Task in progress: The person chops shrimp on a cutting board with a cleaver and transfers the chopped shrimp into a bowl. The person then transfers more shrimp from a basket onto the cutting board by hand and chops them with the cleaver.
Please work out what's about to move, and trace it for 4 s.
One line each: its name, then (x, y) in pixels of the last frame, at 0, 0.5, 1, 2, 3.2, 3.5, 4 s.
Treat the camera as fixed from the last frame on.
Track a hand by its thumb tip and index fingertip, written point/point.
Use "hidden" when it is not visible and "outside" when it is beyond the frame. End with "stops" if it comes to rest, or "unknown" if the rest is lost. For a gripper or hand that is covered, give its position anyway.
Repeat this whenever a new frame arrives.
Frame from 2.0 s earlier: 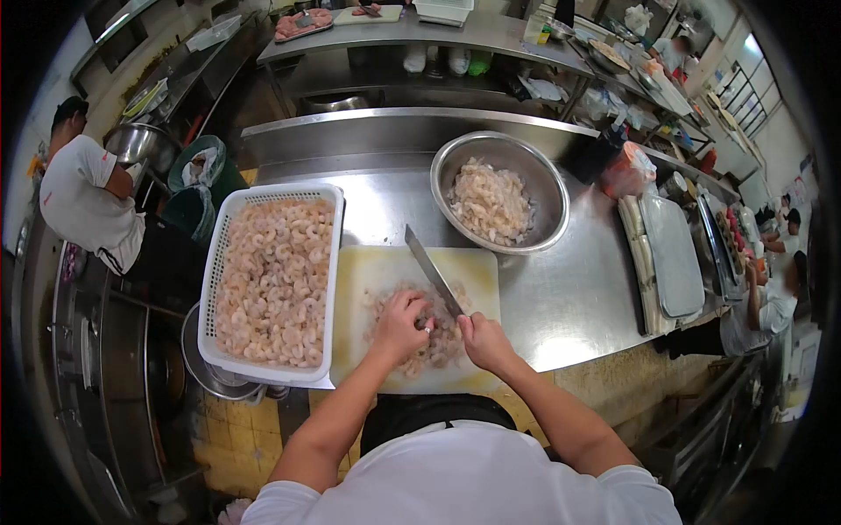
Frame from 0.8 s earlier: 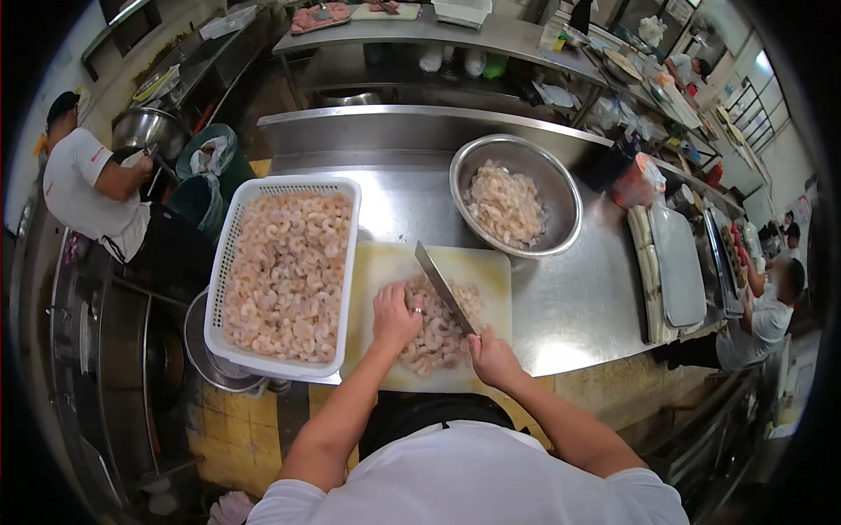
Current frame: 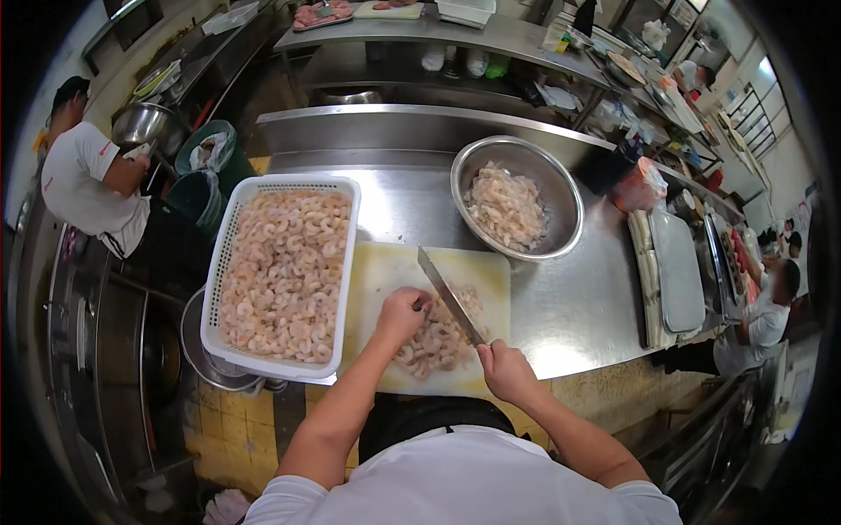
steel cleaver: (451, 299) (442, 292) (439, 289) (459, 292) (450, 298) (448, 289) (472, 302)
left hand: (425, 304)/(427, 298) (422, 309)/(420, 305) (418, 310)/(416, 305) (440, 357)/(442, 349) (423, 342)/(400, 306) (424, 345)/(402, 307) (421, 341)/(395, 305)
right hand: (480, 347)/(492, 357) (473, 341)/(484, 349) (469, 333)/(480, 345) (483, 336)/(492, 347) (474, 347)/(483, 357) (474, 336)/(483, 344) (494, 356)/(502, 368)

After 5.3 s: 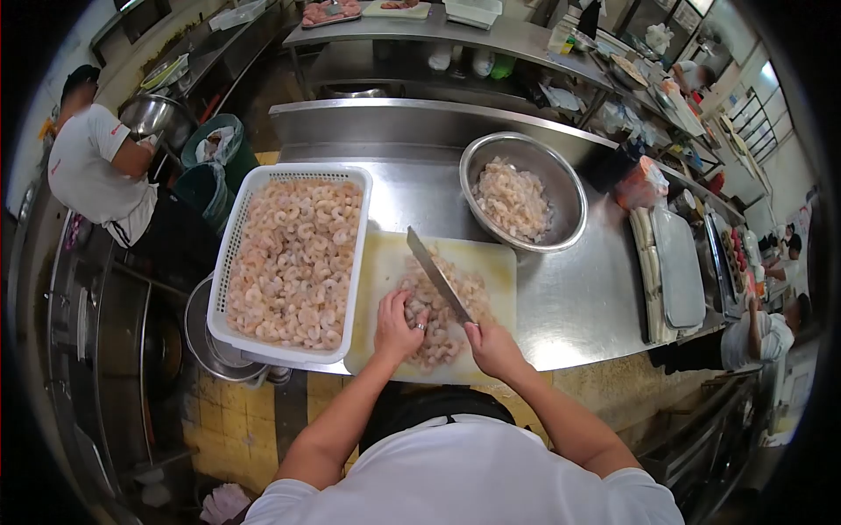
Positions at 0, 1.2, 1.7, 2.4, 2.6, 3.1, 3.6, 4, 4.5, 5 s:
steel cleaver: (439, 278) (462, 291) (476, 276) (436, 280) (443, 288) (451, 289) (447, 289) (455, 287) (462, 291) (467, 296)
left hand: (422, 314)/(407, 293) (414, 288)/(410, 283) (430, 311)/(421, 291) (419, 324)/(402, 300) (417, 323)/(400, 299) (412, 319)/(396, 299) (407, 319)/(395, 300) (407, 318)/(394, 300) (395, 305)/(386, 292) (400, 263)/(394, 252)
right hand: (467, 324)/(477, 335) (488, 336)/(496, 346) (497, 331)/(505, 344) (464, 328)/(476, 336) (468, 331)/(480, 344) (480, 334)/(490, 345) (480, 341)/(491, 351) (485, 338)/(495, 351) (495, 346)/(506, 357) (496, 348)/(503, 359)

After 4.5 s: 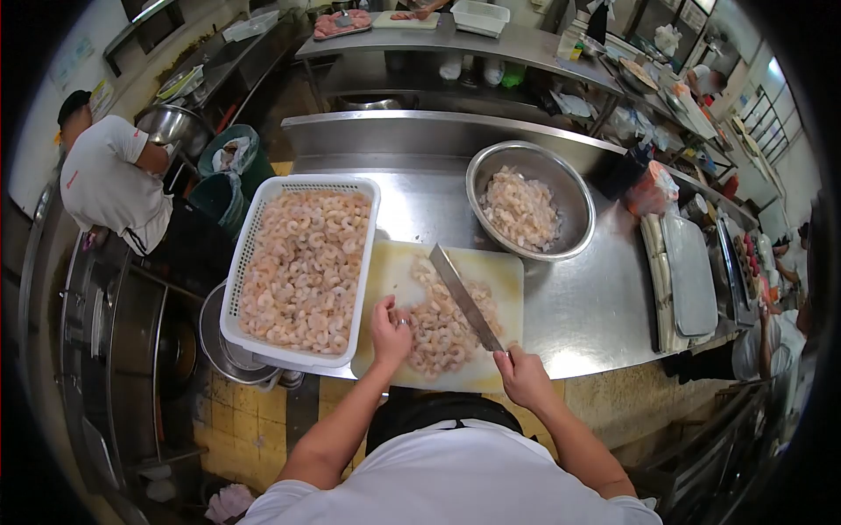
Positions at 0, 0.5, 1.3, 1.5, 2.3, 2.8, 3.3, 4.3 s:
steel cleaver: (465, 299) (471, 304) (457, 296) (463, 312) (470, 300) (478, 298) (448, 301) (443, 303)
left hand: (401, 312)/(393, 300) (408, 272)/(402, 261) (404, 324)/(398, 310) (418, 336)/(409, 318) (457, 374)/(443, 336) (454, 361)/(441, 333) (436, 360)/(408, 321) (441, 372)/(406, 322)
right hand: (497, 354)/(509, 365) (499, 356)/(506, 367) (488, 353)/(500, 363) (494, 354)/(508, 364) (495, 344)/(506, 355) (501, 345)/(510, 359) (468, 349)/(479, 361) (463, 352)/(476, 363)

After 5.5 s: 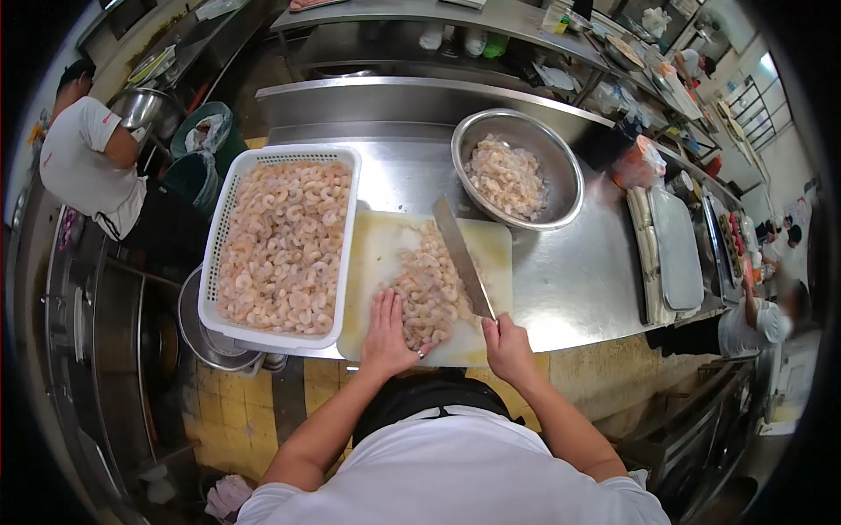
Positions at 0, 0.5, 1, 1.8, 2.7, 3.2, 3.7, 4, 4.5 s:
steel cleaver: (463, 261) (424, 279) (432, 279) (440, 287) (439, 269) (429, 270) (445, 282) (455, 287) (467, 263)
left hand: (429, 344)/(395, 296) (408, 306)/(388, 282) (414, 294)/(414, 277) (419, 293)/(418, 288) (412, 292)/(412, 288) (409, 297)/(408, 288) (387, 272)/(379, 261) (382, 229)/(376, 217) (410, 275)/(411, 267)
right hand: (484, 320)/(493, 331) (452, 328)/(468, 336) (465, 330)/(481, 342) (476, 338)/(485, 338) (474, 318)/(484, 320) (468, 323)/(479, 325) (476, 327)/(484, 331) (484, 335)/(492, 339) (499, 324)/(505, 329)

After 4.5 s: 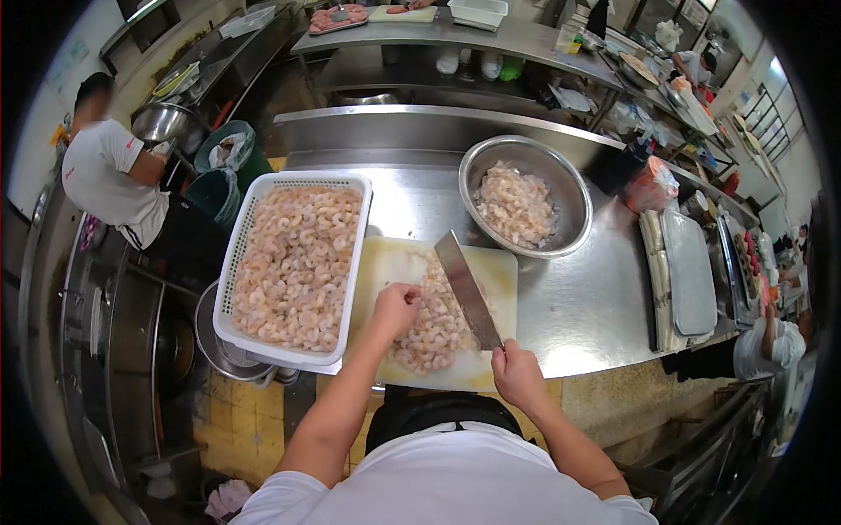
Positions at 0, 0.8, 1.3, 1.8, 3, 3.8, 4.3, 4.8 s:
steel cleaver: (467, 291) (435, 309) (444, 322) (451, 329) (439, 309) (453, 311) (444, 323) (441, 285)
left hand: (414, 300)/(416, 292) (376, 281)/(368, 267) (450, 227)/(447, 221) (477, 233)/(471, 220) (426, 352)/(424, 340) (435, 359)/(435, 348) stops
right hand: (495, 351)/(502, 356) (472, 351)/(481, 353) (475, 366)/(483, 367) (476, 366)/(484, 368) (470, 360)/(479, 364) (474, 371)/(483, 379) (462, 376)/(470, 382) (460, 333)/(466, 339)

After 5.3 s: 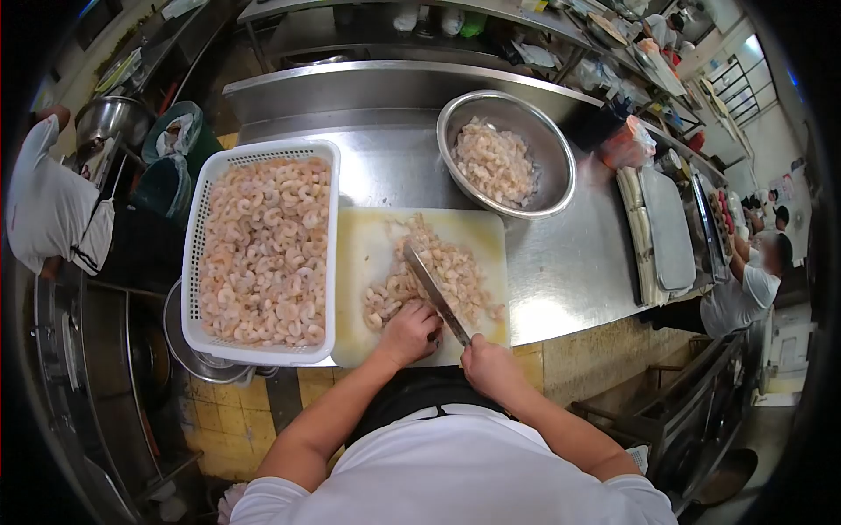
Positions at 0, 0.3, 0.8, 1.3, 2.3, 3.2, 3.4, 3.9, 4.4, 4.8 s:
steel cleaver: (436, 297) (420, 261) (444, 285) (438, 274) (429, 284) (424, 285) (426, 278) (407, 271) (416, 262) (420, 271)
left hand: (434, 337)/(437, 325) (433, 330)/(432, 321) (406, 287)/(400, 272) (409, 282)/(407, 279) (405, 282)/(405, 278) (413, 300)/(409, 295) (412, 301)/(406, 297) (414, 300)/(410, 296) (407, 296)/(401, 288) (398, 304)/(392, 295)
right hand: (466, 349)/(476, 352) (450, 315)/(459, 317) (478, 343)/(490, 346) (475, 329)/(486, 331) (466, 335)/(475, 335) (467, 336)/(476, 335) (471, 330)/(482, 329) (449, 320)/(458, 320) (454, 308)/(463, 305) (459, 318)/(467, 315)

